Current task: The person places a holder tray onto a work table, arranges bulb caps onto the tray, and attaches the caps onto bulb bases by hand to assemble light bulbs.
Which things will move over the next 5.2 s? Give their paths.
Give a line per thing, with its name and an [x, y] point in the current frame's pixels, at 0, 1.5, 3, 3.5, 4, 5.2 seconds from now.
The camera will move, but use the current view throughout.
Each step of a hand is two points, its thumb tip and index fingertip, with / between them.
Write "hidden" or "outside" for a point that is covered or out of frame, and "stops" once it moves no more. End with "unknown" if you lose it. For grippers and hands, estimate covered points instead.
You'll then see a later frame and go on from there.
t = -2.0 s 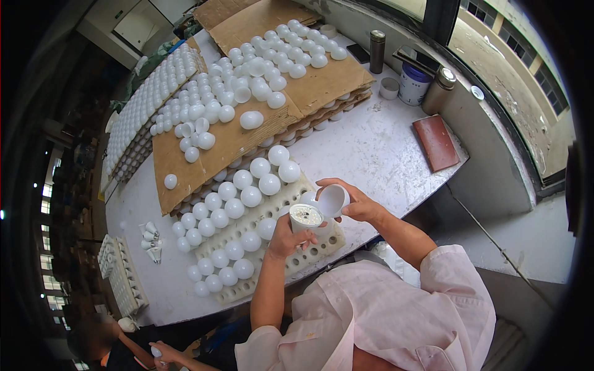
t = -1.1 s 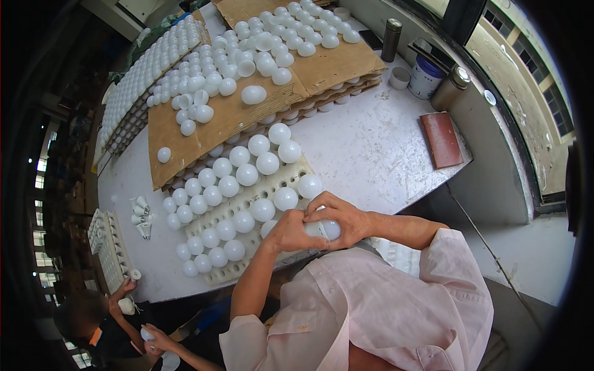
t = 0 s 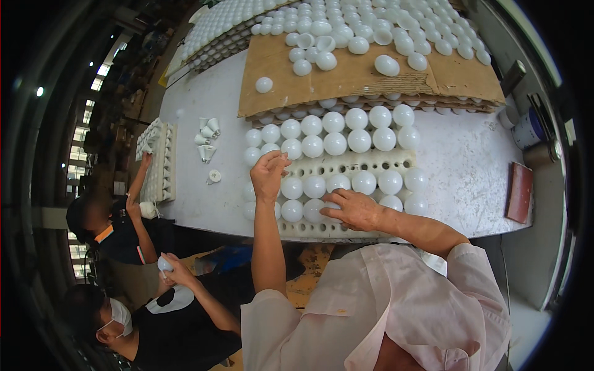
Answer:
white dome bulb cap: [390, 66] [390, 66] [429, 230] [420, 238] [421, 247] [416, 230]
white LED bulb base: [214, 176] [210, 169] [424, 230] [417, 236] [412, 243] hidden
left hand: [282, 157]/[280, 152] [215, 170]/[211, 165] [417, 242]/[414, 230] [422, 239]/[413, 231] [417, 247]/[408, 237] [319, 175]/[324, 171]
right hand: [343, 225]/[323, 213] [381, 71]/[391, 57] [422, 249]/[427, 211] [413, 249]/[415, 220] [408, 251]/[414, 234] [410, 240]/[411, 231]

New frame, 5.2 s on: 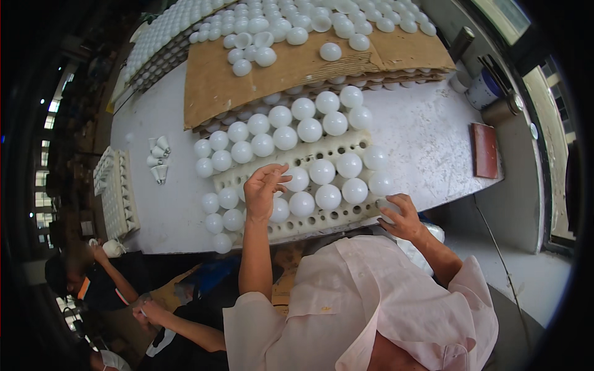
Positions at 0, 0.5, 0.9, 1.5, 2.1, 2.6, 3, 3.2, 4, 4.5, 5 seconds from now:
white dome bulb cap: [330, 51] [330, 51] [330, 51] [338, 53] [362, 132] [399, 177] [394, 189] [389, 196] [386, 198] [389, 192] [364, 217]
white LED bulb base: [162, 173] [162, 173] [161, 181] [175, 168] [277, 162] [370, 182] [376, 189] [373, 194] [372, 196] [374, 191] hidden
left hand: [275, 172]/[280, 168] [174, 181]/[168, 179] [168, 189]/[157, 183] [183, 173]/[181, 173] [283, 182]/[286, 158] [372, 206]/[371, 183] [380, 209]/[375, 192] [377, 213]/[368, 201] [386, 207]/[373, 199] [386, 198]/[375, 194] [288, 153]/[293, 147]
right hand: [383, 220]/[382, 210] [390, 205]/[397, 180] [377, 168]/[371, 146] [334, 64]/[340, 44] [360, 156]/[351, 116] [392, 202]/[387, 159] [390, 213]/[384, 169] [388, 219]/[380, 177] [378, 214]/[375, 186] [381, 204]/[380, 184] [372, 227]/[358, 215]

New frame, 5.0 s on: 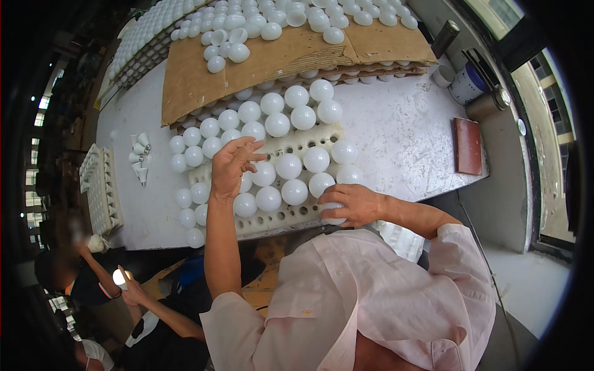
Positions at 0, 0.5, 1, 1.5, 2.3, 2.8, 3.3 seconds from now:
white dome bulb cap: [271, 31] [271, 31] [271, 31] [279, 32] [340, 106] [383, 166] [370, 181]
white LED bulb base: [142, 174] [142, 174] [149, 181] [158, 174] [266, 127] [351, 166] [352, 178]
left hand: [252, 148]/[259, 142] [169, 162]/[166, 161] [153, 186]/[142, 183] [163, 175]/[154, 177] [257, 146]/[277, 125] [348, 187]/[350, 167] [354, 198]/[348, 183]
right hand: [341, 223]/[324, 211] [340, 228]/[326, 218] [313, 130]/[301, 114] [283, 42]/[284, 22] [337, 134]/[337, 85] [373, 191]/[374, 142] [362, 205]/[358, 157]

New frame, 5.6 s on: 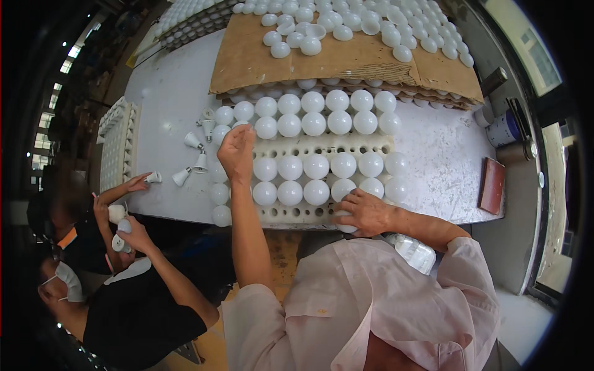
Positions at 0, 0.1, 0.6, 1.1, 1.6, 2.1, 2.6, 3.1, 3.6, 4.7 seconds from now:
white dome bulb cap: [402, 54] [402, 54] [402, 54] [402, 54] [403, 59] [420, 166] [421, 182] [415, 184] [421, 192] [393, 177]
white LED bulb base: [200, 162] [200, 162] [202, 162] [196, 163] [226, 154] [376, 159] [392, 174] [393, 178] [398, 184] [367, 173]
left hand: [255, 134]/[250, 129] [220, 143]/[217, 141] [210, 164]/[198, 168] [202, 166]/[194, 165] [207, 154]/[214, 146] [354, 153]/[362, 147] [376, 170]/[380, 162] [384, 174]/[384, 167] [392, 180]/[393, 173] [353, 162]/[362, 170]
right hand: [355, 234]/[335, 219] [356, 234]/[334, 223] [357, 237]/[338, 222] [381, 79]/[388, 62] [395, 62]/[406, 57] [407, 188]/[413, 148] [405, 204]/[413, 160] [401, 207]/[407, 161] [405, 199]/[415, 177] [380, 195]/[384, 154]

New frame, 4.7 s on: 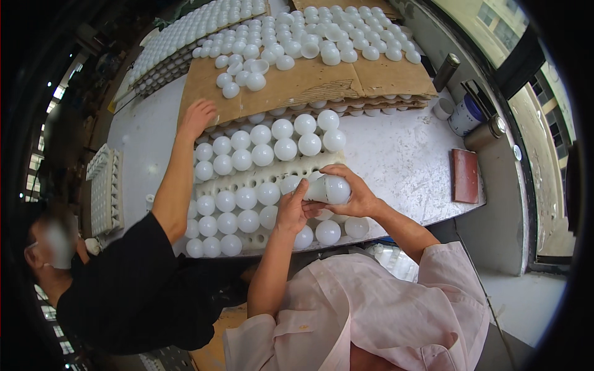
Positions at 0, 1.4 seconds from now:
white dome bulb cap: [338, 189] [270, 237]
left hand: [302, 181]/[315, 188] [182, 177]/[177, 174]
right hand: [331, 209]/[326, 169] [288, 167]/[281, 148]

